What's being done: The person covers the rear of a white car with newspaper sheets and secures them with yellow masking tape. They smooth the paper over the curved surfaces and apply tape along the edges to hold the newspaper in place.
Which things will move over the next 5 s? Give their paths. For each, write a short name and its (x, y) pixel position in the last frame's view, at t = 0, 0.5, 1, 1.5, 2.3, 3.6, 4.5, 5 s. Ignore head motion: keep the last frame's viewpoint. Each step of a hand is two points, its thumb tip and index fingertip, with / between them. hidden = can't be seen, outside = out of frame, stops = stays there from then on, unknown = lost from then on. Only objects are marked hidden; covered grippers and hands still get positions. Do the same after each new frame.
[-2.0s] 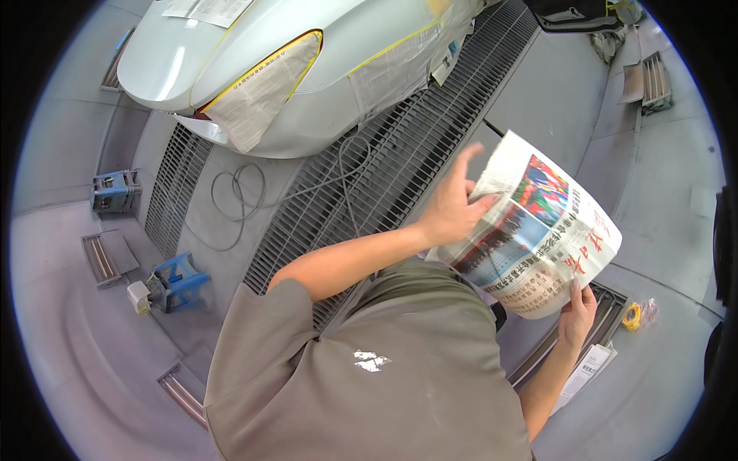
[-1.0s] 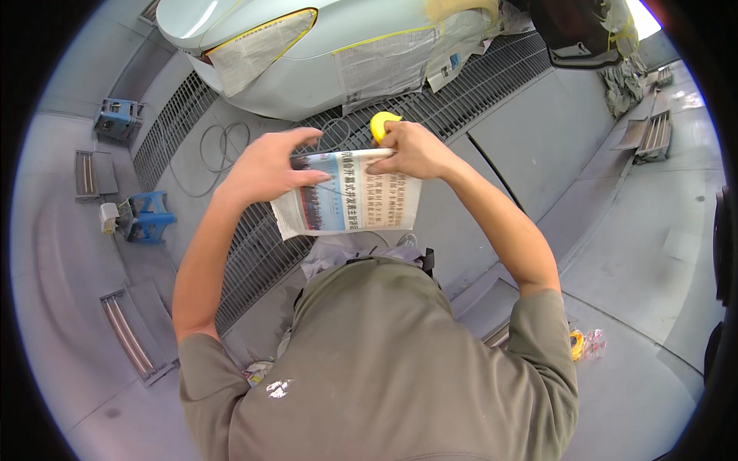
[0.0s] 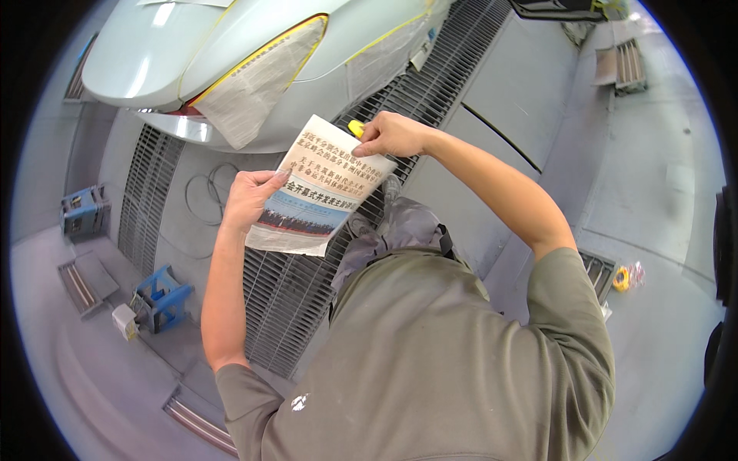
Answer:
folded newspaper sheet with color photo: (318, 190) (317, 172) (277, 121) (282, 105) (293, 104) (290, 120) (283, 111) (289, 106)
yellow masking tape roll: (357, 128) (342, 103) (348, 86) (349, 69) (347, 60) (288, 95) (304, 72) (313, 71)
left hand: (287, 176)/(291, 180) (281, 168)/(280, 170) (241, 97)/(240, 92) (245, 88)/(252, 80) (281, 88)/(252, 82) (278, 100)/(279, 90) (236, 92)/(228, 99) (274, 79)/(254, 86)
right hand: (353, 158)/(360, 152) (341, 140)/(346, 136) (325, 110)/(330, 105) (315, 93)/(321, 90) (320, 81)/(326, 79) (306, 109)/(305, 105) (301, 93)/(281, 83) (306, 90)/(293, 78)

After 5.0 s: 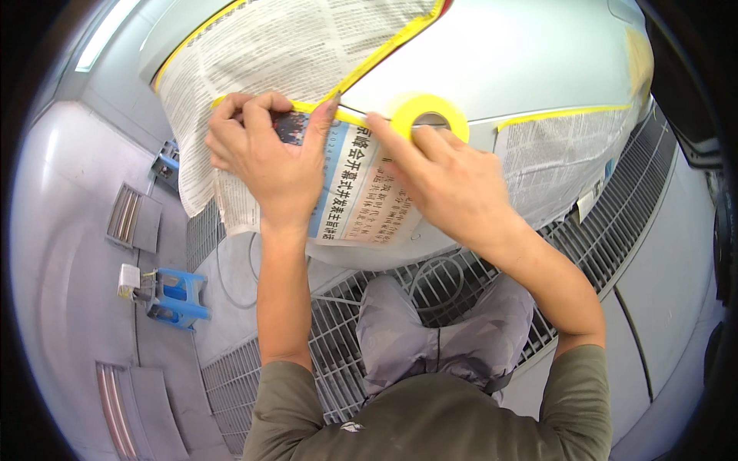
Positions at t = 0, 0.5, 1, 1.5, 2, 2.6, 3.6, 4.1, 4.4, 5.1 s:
folded newspaper sheet with color photo: (332, 179) (378, 193) (300, 187) (319, 167) (325, 219) (332, 160) (335, 177) stops
yellow masking tape roll: (429, 127) (490, 150) (503, 182) (460, 190) (296, 143) (208, 95) (188, 54) (232, 20) (228, 27) (227, 58)
left hand: (336, 109)/(287, 105) (384, 128)/(297, 99) (443, 149)/(328, 91) (317, 154)/(241, 137) (306, 179)/(268, 156) (277, 163)/(273, 165) (265, 154)/(267, 161) (256, 157)/(250, 160) (328, 131)/(265, 101) (330, 135)/(266, 86)
right hand: (403, 167)/(375, 120) (464, 170)/(456, 152) (462, 215)/(465, 193) (446, 223)/(424, 194) (318, 183)/(308, 173) (257, 152)/(233, 140) (228, 92)/(201, 86) (255, 51)/(241, 62) (248, 55)/(235, 68) (253, 90)/(228, 99)

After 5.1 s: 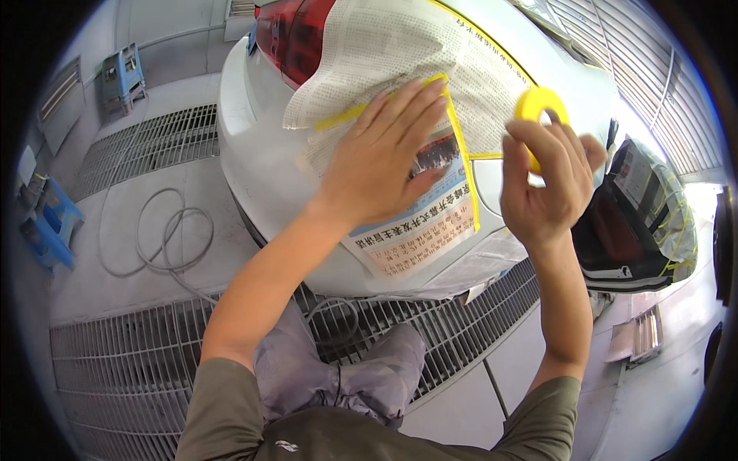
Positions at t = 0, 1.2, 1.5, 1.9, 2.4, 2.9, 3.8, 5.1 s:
yellow masking tape roll: (542, 124) (490, 230) (481, 223) (481, 222) (486, 219) (494, 217) (479, 259) (439, 299)
left hand: (438, 171)/(437, 100) (441, 152)/(442, 146) (443, 141)/(443, 138) (424, 135)/(457, 152) (412, 157)/(447, 158) (420, 182)/(448, 172) (431, 213)/(461, 197) (417, 223)/(426, 167)
right hand: (502, 131)/(507, 126) (466, 238)/(469, 205) (460, 230)/(458, 200) (463, 226)/(460, 194) (466, 225)/(461, 196) (477, 223)/(469, 196) (457, 271)/(463, 267) (416, 307)/(423, 306)

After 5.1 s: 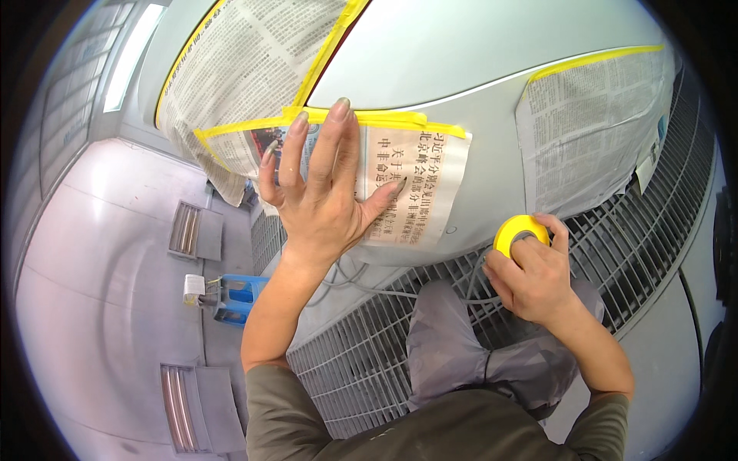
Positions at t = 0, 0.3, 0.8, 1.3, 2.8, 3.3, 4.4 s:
yellow masking tape roll: (521, 242) (513, 250) (522, 251) (435, 210) (320, 3) outside outside
left hand: (397, 181)/(350, 123) (347, 171)/(313, 110) (446, 182)/(446, 130) (405, 243)/(393, 228) (216, 163)/(200, 141) (213, 179)/(213, 130) (251, 99)/(275, 10)
right hand: (489, 265)/(495, 262) (478, 276)/(485, 271) (497, 282)/(493, 266) (427, 267)/(384, 207) outside outside outside

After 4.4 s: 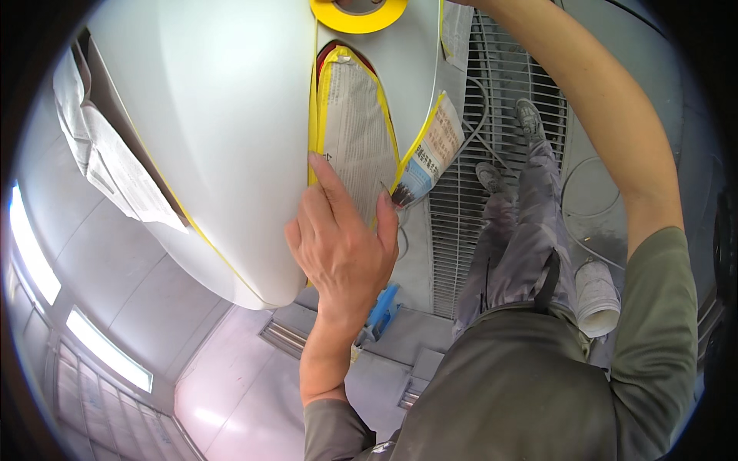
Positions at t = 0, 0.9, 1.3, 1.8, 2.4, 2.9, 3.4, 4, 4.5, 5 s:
yellow masking tape roll: (359, 6) (368, 2) (392, 16) (409, 33) (409, 56) (406, 21) (399, 47) (390, 61) (401, 55) (391, 62)
left hand: (378, 199)/(317, 155) (381, 136)/(315, 76) (375, 129)/(315, 66) (369, 154)/(315, 91) (356, 130)/(323, 62) (338, 130)/(310, 66) (340, 98)/(315, 52) (349, 93)/(332, 59) (325, 101)/(320, 62) (341, 105)/(331, 63)
right hand: outside outside (370, 12)/(356, 5) (384, 22)/(375, 19) (392, 45)/(377, 41) (410, 41)/(371, 28) (409, 59)/(376, 55) (398, 71)/(380, 70) (403, 64)/(377, 59) (403, 77)/(398, 78)

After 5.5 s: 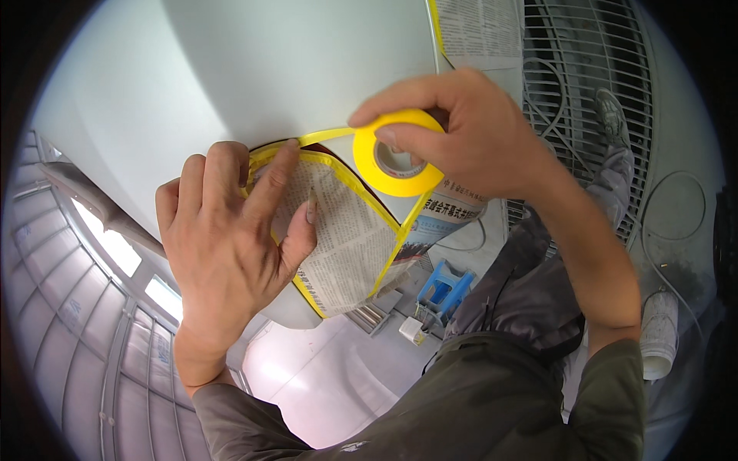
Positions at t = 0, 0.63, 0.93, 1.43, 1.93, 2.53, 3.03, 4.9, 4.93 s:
yellow masking tape roll: (399, 152) (401, 201) (405, 209) (400, 224) (416, 239) (412, 246) (413, 252) (472, 162) (459, 144)
left hand: (302, 202)/(284, 151) (300, 198)/(291, 149) (289, 192)/(290, 149) (303, 189)/(305, 151) (296, 190)/(310, 138) (320, 204)/(331, 151) (347, 229)/(360, 179) (405, 313)/(413, 281) (407, 321)/(420, 291)
right hand: (391, 136)/(365, 125) (386, 184)/(366, 167) (399, 191)/(378, 168) (397, 205)/(379, 185) (419, 227)/(405, 204) (415, 234)/(402, 213) (412, 239)/(399, 216) (421, 201)/(412, 158) (407, 189)/(392, 145)

